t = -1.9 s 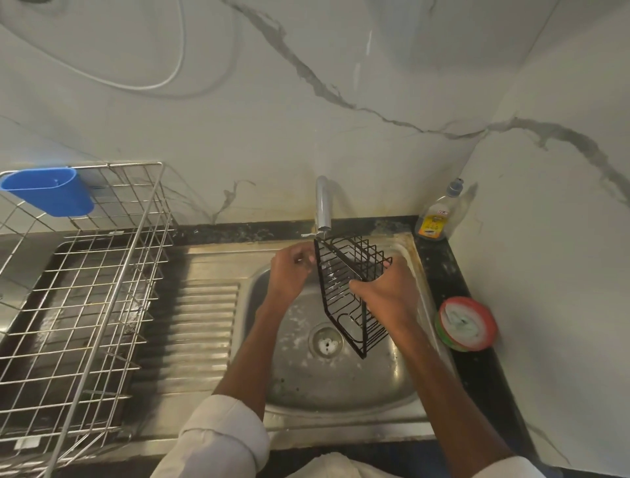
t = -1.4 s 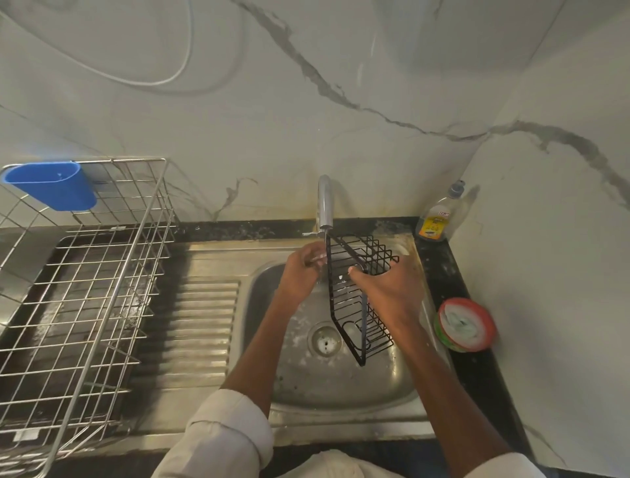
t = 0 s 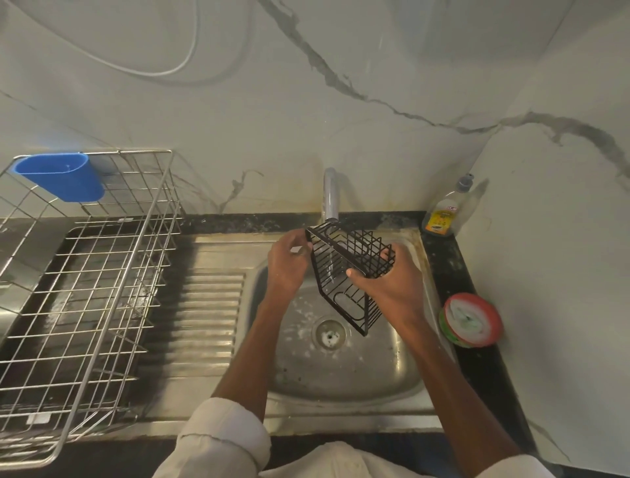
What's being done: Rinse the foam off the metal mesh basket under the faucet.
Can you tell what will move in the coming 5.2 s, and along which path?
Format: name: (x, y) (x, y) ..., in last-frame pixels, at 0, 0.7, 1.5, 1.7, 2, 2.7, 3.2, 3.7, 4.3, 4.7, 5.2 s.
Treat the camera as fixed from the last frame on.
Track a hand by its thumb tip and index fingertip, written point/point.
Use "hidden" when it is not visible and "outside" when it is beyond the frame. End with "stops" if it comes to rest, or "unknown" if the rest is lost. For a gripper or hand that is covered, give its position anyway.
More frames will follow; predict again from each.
black wire mesh basket: (349, 273) (336, 274) (310, 277) (324, 269) (356, 277) (364, 297) (329, 311) (319, 306) (318, 309) (351, 287) (353, 281)
left hand: (308, 248)/(314, 240) (293, 255)/(295, 251) (280, 287)/(275, 279) (285, 273)/(285, 263) (310, 258)/(315, 249) (330, 251)/(340, 241) (312, 259)/(321, 265) (286, 255)/(285, 260) (290, 274)/(294, 260) (311, 268)/(303, 257) (326, 250)/(325, 239)
right hand: (347, 269)/(381, 244) (351, 279)/(366, 242) (342, 262)/(326, 224) (352, 270)/(352, 227) (364, 282)/(383, 241) (366, 254)/(386, 239) (366, 256)/(365, 268) (344, 260)/(324, 278) (337, 274)/(341, 247) (324, 250)/(347, 228) (336, 255)/(370, 230)

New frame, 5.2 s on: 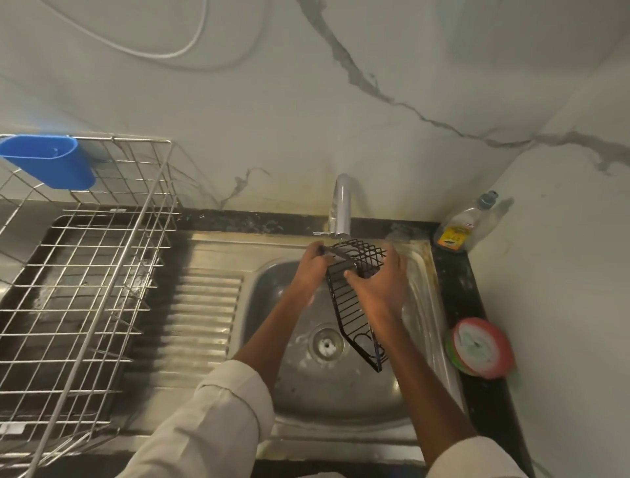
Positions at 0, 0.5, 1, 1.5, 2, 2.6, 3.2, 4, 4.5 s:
black wire mesh basket: (359, 299) (370, 293) (372, 292) (347, 288) (363, 293) (351, 291) (319, 287) (307, 286) (302, 281)
left hand: (333, 262)/(333, 249) (338, 254)/(348, 247) (346, 252)/(354, 249) (307, 258)/(318, 258) (319, 259)/(332, 259) (307, 286)/(311, 271) (285, 315)/(282, 259) (312, 324)/(275, 277) (306, 314)/(266, 266)
right hand: (344, 270)/(383, 245) (372, 300)/(403, 264) (371, 302)/(392, 279) (355, 301)/(377, 259) (371, 299)/(397, 256) (381, 303)/(377, 252) (357, 281)/(338, 238) (335, 255)/(330, 241) (344, 253)/(334, 240)

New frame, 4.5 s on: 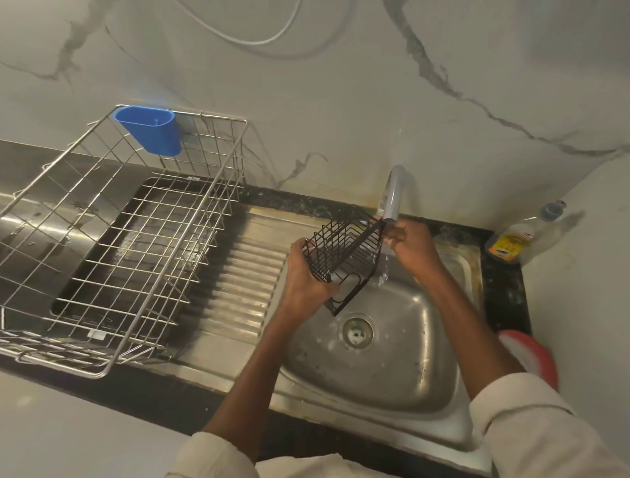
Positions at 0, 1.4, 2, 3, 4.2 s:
black wire mesh basket: (343, 260) (339, 250) (330, 252) (352, 250) (424, 253)
left hand: (343, 288)/(313, 240) (352, 281)/(300, 254) (315, 303)/(292, 268) (312, 267)/(309, 255) (355, 248)/(370, 249)
right hand: (387, 241)/(379, 228) (374, 297)/(372, 284) (372, 259)/(367, 250) (409, 262)/(406, 254) (479, 286)/(475, 272)

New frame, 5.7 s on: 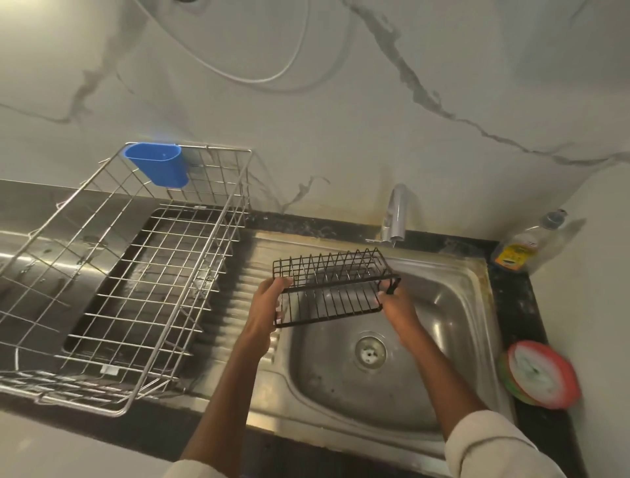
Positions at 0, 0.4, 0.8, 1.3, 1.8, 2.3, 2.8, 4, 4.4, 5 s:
black wire mesh basket: (333, 287) (372, 293) (413, 288) (436, 288) (437, 287) (399, 302) (367, 317) (366, 320) (391, 306) (420, 295)
left hand: (290, 280)/(291, 282) (323, 287)/(328, 290) (369, 273)/(366, 279) (361, 256)/(394, 285) (391, 280)/(408, 298) (350, 288)/(358, 287) (314, 270)/(332, 280) (345, 275)/(336, 270) (365, 268)/(376, 268) (392, 270)/(402, 256)
right hand: (381, 296)/(381, 279) (425, 305)/(423, 282) (470, 306)/(477, 279) (470, 297)/(486, 266) (445, 263)/(483, 257) (449, 268)/(444, 290) (410, 284)/(400, 296) (388, 257)/(381, 258) (405, 277)/(425, 252) (434, 299)/(455, 263)

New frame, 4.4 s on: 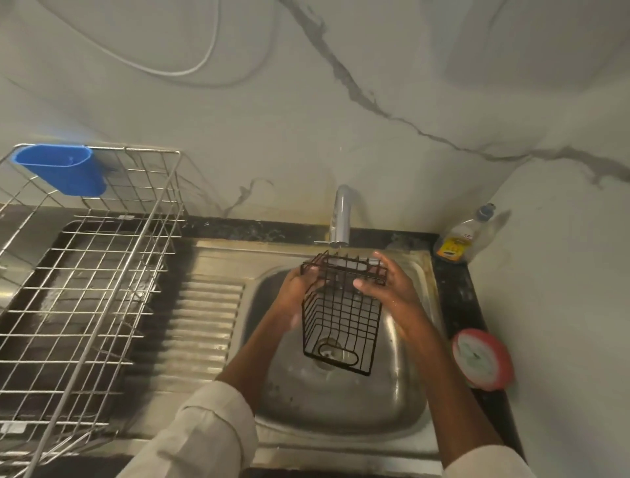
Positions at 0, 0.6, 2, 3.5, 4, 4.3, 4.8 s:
black wire mesh basket: (343, 311) (371, 297) (342, 319) (338, 320) (347, 319) (347, 331) (341, 332)
left hand: (315, 274)/(327, 272) (342, 273)/(351, 257) (323, 307)/(316, 280) (278, 305)/(291, 305) (264, 276)/(293, 297) (311, 309)/(292, 292) (303, 333)/(288, 306)
right hand: (354, 282)/(373, 254) (383, 301)/(401, 263) (357, 322)/(364, 288) (332, 357)/(358, 315) (411, 317)/(404, 311) (407, 332)/(410, 317) (396, 349)/(408, 327)

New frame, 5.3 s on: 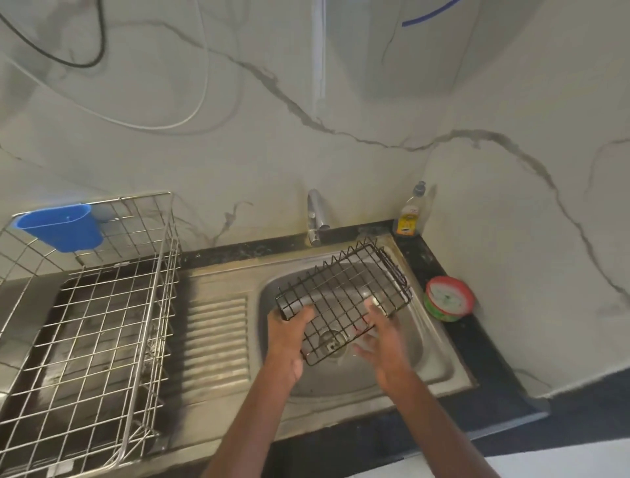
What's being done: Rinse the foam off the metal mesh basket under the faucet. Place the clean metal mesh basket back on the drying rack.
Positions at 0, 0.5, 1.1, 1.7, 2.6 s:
black wire mesh basket: (343, 301) (378, 283) (348, 278) (67, 299) (75, 346)
left hand: (318, 308)/(297, 305) (323, 272)/(310, 260) (327, 254)/(320, 253) outside/(21, 275) (36, 331)/(40, 332)
right hand: (368, 302)/(378, 305) (405, 287)/(405, 283) (377, 263)/(400, 244) (83, 259)/(139, 241) (74, 323)/(132, 302)

